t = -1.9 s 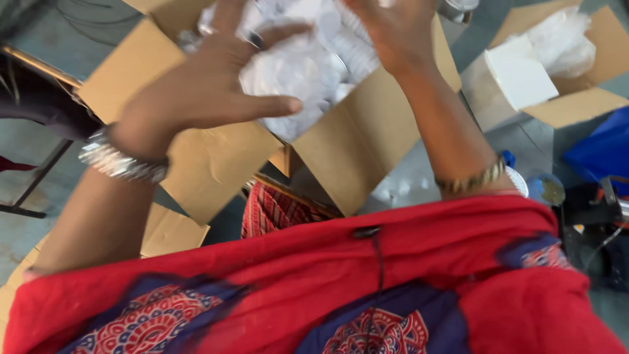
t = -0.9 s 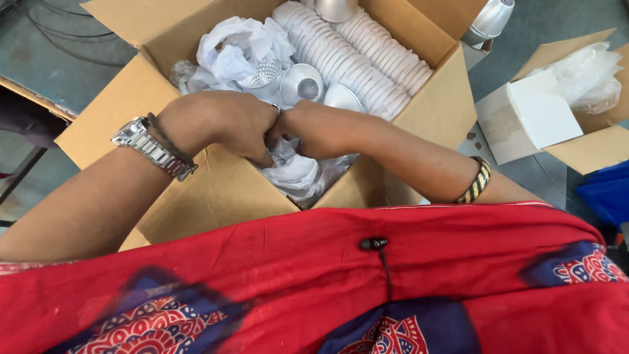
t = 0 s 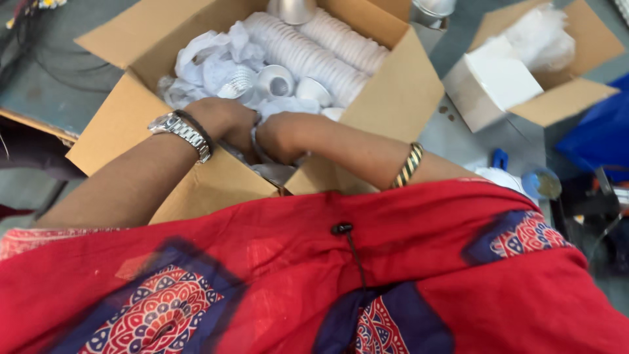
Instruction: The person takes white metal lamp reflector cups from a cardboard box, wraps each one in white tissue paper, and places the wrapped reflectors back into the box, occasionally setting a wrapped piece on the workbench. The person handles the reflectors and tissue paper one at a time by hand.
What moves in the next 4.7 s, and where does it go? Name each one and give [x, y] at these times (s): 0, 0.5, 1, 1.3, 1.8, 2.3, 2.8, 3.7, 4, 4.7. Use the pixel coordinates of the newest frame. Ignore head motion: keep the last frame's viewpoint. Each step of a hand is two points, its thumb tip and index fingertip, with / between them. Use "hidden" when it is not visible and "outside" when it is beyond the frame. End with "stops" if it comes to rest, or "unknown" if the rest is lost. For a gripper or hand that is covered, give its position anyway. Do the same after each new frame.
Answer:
white faceted reflector cup: hidden [488, 196] [488, 196] [488, 196] [489, 196] [533, 198] [395, 222] [434, 259] [441, 263] [446, 268]
clear round plastic lens: hidden [520, 238] [520, 238] [520, 238] [514, 233] [511, 232] [576, 249] [486, 267] [485, 276] [464, 272]
left hand: [253, 168]/[247, 139] [211, 135]/[222, 96] [376, 200]/[373, 166] [468, 222]/[467, 197] [466, 219]/[470, 211] [501, 211]/[488, 207] [356, 210]/[362, 190] [429, 271]/[430, 221] [435, 276]/[432, 225] [438, 267]/[437, 233]
right hand: [283, 160]/[276, 155] [417, 241]/[405, 207] [527, 261]/[541, 237] [483, 259]/[503, 222] [484, 244]/[505, 205] [493, 234]/[497, 203] [577, 252]/[593, 221] [458, 295]/[481, 239] [460, 304]/[472, 239] [444, 302]/[452, 239]

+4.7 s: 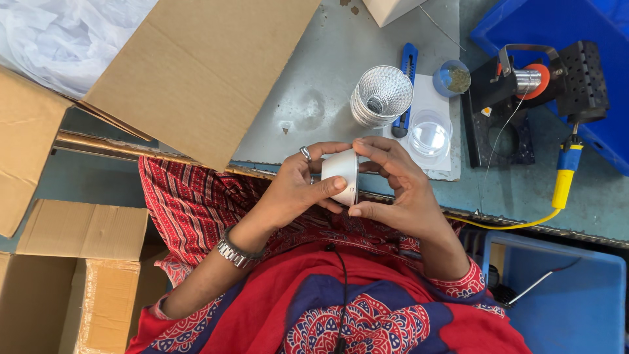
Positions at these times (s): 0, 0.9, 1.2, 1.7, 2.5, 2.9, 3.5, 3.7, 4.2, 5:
white faceted reflector cup: [340, 177] [371, 139] [388, 145] [375, 140] [367, 95] hidden hidden hidden hidden hidden
white faceted reflector cup: [383, 93] [383, 93] [383, 93] [383, 93] [383, 93] [383, 93] [384, 98] [392, 73] [334, 167] [337, 188]
clear round plastic lens: [356, 178] [376, 142] [391, 151] [376, 147] [368, 99] hidden hidden hidden hidden hidden
clear round plastic lens: [429, 135] [429, 135] [429, 135] [429, 135] [429, 135] [429, 135] [422, 138] [422, 139] [400, 176] [365, 194]
left hand: [342, 179]/[348, 147] [371, 153]/[372, 99] [381, 161]/[382, 118] [388, 143]/[371, 115] [333, 61]/[340, 61] unknown
right hand: [351, 214]/[355, 148] [357, 176]/[377, 117] [406, 138]/[397, 108] [410, 138]/[392, 105] [402, 113]/[393, 59] [444, 111]/[469, 76] [402, 167]/[416, 119] [406, 164]/[418, 120] [392, 211]/[402, 160] [362, 229]/[366, 172]

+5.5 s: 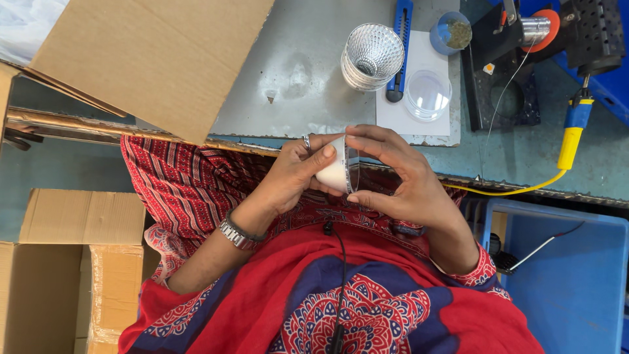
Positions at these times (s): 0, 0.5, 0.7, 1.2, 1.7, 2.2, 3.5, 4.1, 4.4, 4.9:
white faceted reflector cup: [335, 164] [335, 165] [334, 156] [340, 117] [373, 106] [367, 97] [340, 133] outside hidden hidden
white faceted reflector cup: [374, 54] [374, 54] [374, 54] [374, 54] [374, 54] [374, 54] [374, 54] [374, 54] [374, 54] [376, 40]
clear round plastic lens: [353, 164] [351, 165] [350, 154] [348, 119] [377, 115] [371, 111] [340, 143] outside hidden hidden
left hand: [330, 147]/[348, 138] [331, 143]/[351, 137] [335, 122]/[354, 119] [350, 122]/[349, 60] [383, 121]/[375, 62] [365, 126]/[359, 85] [350, 149]/[324, 115] outside [353, 85]/[354, 49] [364, 78]/[366, 69]
right hand: [351, 201]/[349, 141] [347, 201]/[346, 138] [347, 187]/[348, 122] [350, 139]/[331, 96] [414, 95]/[393, 68] [399, 113]/[371, 83] [363, 133]/[339, 114] [455, 86]/[460, 59] [413, 102]/[430, 58] [413, 112]/[425, 59]

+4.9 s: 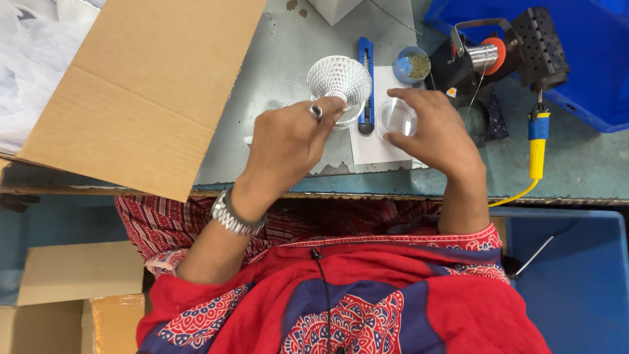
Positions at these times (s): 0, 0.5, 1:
white faceted reflector cup: [339, 86] [300, 189] [300, 180]
clear round plastic lens: [397, 118] [315, 182] [312, 180]
left hand: [335, 117]/[336, 108] [297, 197]/[286, 167] [304, 184]/[308, 148]
right hand: [389, 138]/[393, 89] [337, 206]/[324, 153] [331, 206]/[323, 158]

